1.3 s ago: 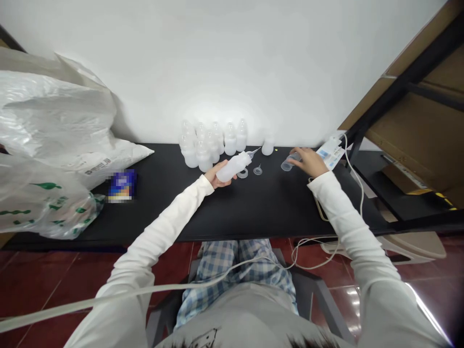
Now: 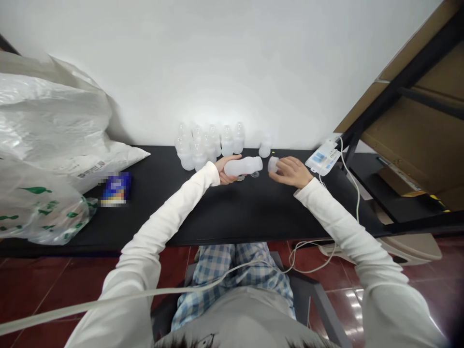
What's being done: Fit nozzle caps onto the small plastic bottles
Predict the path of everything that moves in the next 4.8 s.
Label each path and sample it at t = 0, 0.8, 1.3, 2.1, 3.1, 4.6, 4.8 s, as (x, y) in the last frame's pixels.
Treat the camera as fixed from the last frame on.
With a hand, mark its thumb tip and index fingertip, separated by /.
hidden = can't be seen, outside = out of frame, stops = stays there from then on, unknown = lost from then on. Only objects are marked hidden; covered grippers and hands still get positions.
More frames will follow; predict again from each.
translucent plastic bottle: (243, 166) (260, 143) (260, 145) stops
translucent plastic bottle: (200, 159) (200, 159) (200, 159) (200, 159) (201, 161) (230, 175) (219, 178)
clear dome cap: hidden hidden hidden hidden hidden (264, 168) (310, 140)
white screw ring: (273, 165) (290, 163) (256, 156) (226, 173) (219, 174) stops
white screw ring: hidden hidden hidden hidden hidden (252, 170) (240, 169)
clear pointed nozzle: hidden hidden (261, 156) (264, 171) hidden hidden (265, 173)
left hand: (242, 154)/(245, 174) (263, 156)/(257, 146) (260, 159)/(259, 151) (229, 177)/(223, 170) (218, 172)/(204, 157) (239, 162)/(241, 188) (229, 159)/(236, 188)
right hand: (272, 169)/(269, 168) (296, 155)/(290, 158) (260, 151)/(261, 153) (264, 173)/(262, 169) (256, 169)/(256, 170) (261, 173)/(264, 167) (296, 143)/(301, 136)

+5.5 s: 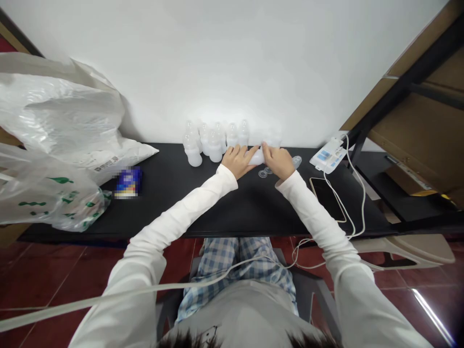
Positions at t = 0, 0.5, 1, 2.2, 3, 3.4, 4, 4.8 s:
translucent plastic bottle: (248, 158) (246, 169) (246, 165) (276, 148) stops
translucent plastic bottle: (193, 153) (193, 153) (193, 153) (193, 153) (193, 153) (193, 153) (200, 156) (241, 158)
clear dome cap: hidden hidden hidden hidden hidden hidden (213, 140) (269, 158)
white screw ring: (265, 155) (268, 163) hidden (291, 164) (208, 173) (213, 177) stops
clear pointed nozzle: (267, 162) (276, 163) hidden (293, 159) (280, 168) (277, 176) stops
left hand: (259, 166)/(254, 150) (255, 153)/(259, 183) (252, 152)/(254, 175) (277, 157)/(277, 154) (212, 170)/(204, 170) (209, 173)/(196, 162) (207, 164)/(198, 155) (238, 140)/(239, 155)
right hand: (262, 147)/(262, 151) (259, 165)/(261, 158) unknown

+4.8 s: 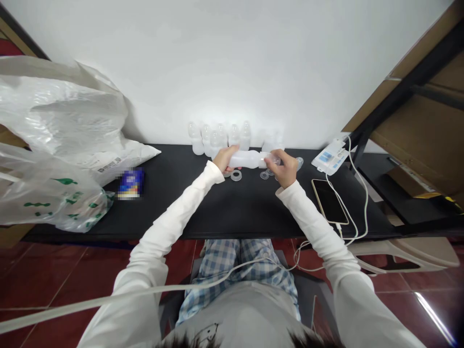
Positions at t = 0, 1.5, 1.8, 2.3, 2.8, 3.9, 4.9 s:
translucent plastic bottle: (243, 159) (239, 168) (240, 160) (235, 156) (235, 158) (215, 165) (223, 169)
clear dome cap: (271, 159) (268, 173) (268, 163) (262, 160) (262, 162) (313, 148) (296, 160)
white screw ring: (262, 159) (258, 171) (258, 162) (252, 158) (252, 161) (231, 163) (240, 168)
clear pointed nozzle: hidden hidden hidden hidden hidden (240, 162) (249, 168)
left hand: (240, 141)/(241, 157) (238, 150)/(235, 165) (237, 142)/(238, 160) (227, 139)/(228, 151) (230, 140)/(230, 155) (209, 151)/(210, 166) (216, 154)/(220, 166)
right hand: (261, 156)/(267, 159) (264, 177)/(262, 176) (262, 175)/(264, 167) (257, 164)/(255, 161) (261, 171)/(257, 158) (302, 157)/(303, 150) (290, 159)/(293, 142)

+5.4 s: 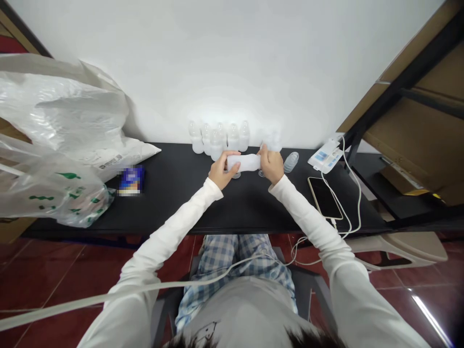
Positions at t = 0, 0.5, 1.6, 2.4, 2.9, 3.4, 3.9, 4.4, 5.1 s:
translucent plastic bottle: (242, 162) hidden (245, 157) (266, 146) stops
translucent plastic bottle: (216, 148) (216, 148) (216, 148) (216, 148) (216, 148) (216, 148) (216, 148) (217, 147) (247, 157)
white screw ring: (260, 161) (259, 161) (287, 151) (302, 150) (268, 159) (240, 167) (205, 169) stops
clear pointed nozzle: hidden hidden hidden (307, 152) (272, 156) (254, 164) (270, 179) stops
right hand: (260, 145)/(253, 158) (253, 166)/(252, 159) (284, 158)/(281, 151) (297, 157)/(304, 145) (270, 153)/(270, 157) (254, 168)/(258, 163) (272, 182)/(268, 177) (269, 171)/(266, 172) (270, 138)/(264, 155)

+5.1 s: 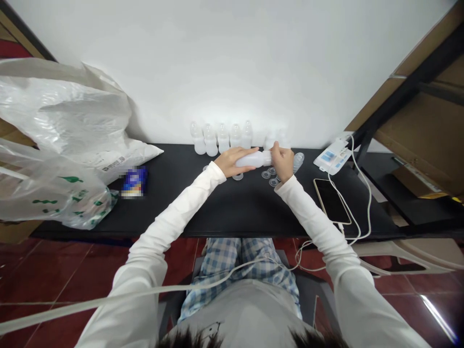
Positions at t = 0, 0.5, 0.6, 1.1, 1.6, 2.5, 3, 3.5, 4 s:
translucent plastic bottle: (249, 159) (241, 168) (240, 165) (244, 165) (235, 173) (236, 182) (237, 165) (218, 168) (224, 167)
clear dome cap: (273, 158) (270, 171) (269, 161) (272, 159) (269, 174) (267, 185) (260, 161) (289, 162) (299, 156)
white screw ring: (266, 158) (260, 170) (261, 162) (264, 160) (259, 173) (257, 183) (252, 162) (235, 163) (238, 158)
left hand: (255, 168)/(256, 152) (252, 154)/(249, 174) (250, 152)/(250, 168) (251, 159)/(253, 160) (246, 158)/(247, 184) (247, 168)/(243, 194) (242, 171)/(241, 158) (220, 153)/(226, 170) (224, 155)/(229, 164)
right hand: (274, 139)/(268, 157) (256, 183)/(259, 170) (259, 174)/(261, 162) (265, 152)/(269, 157) (268, 183)/(265, 181) (266, 199)/(268, 200) (265, 158)/(263, 158) (289, 169)/(286, 157) (293, 159)/(295, 151)

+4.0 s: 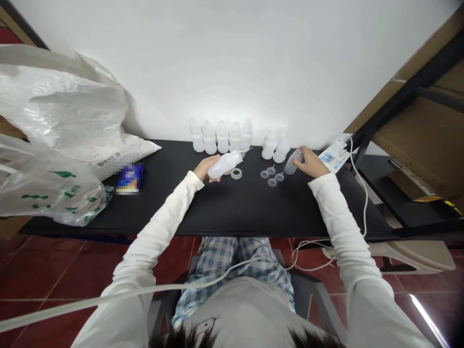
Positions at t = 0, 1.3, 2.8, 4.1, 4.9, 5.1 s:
translucent plastic bottle: (223, 165) (240, 157) (263, 147) (259, 150) stops
white screw ring: (237, 157) (259, 152) (294, 156) (230, 182) hidden hidden
clear pointed nozzle: (244, 152) hidden (298, 156) (289, 177) hidden hidden
left hand: (223, 153)/(229, 162) (242, 147)/(249, 164) (266, 153)/(262, 142) (231, 189)/(228, 183) (241, 181)/(245, 172) (238, 179)/(242, 174)
right hand: (292, 159)/(295, 151) (257, 158)/(254, 149) (284, 162)/(291, 158) (290, 181)/(289, 176) (244, 131)/(245, 116) (247, 125)/(249, 113)

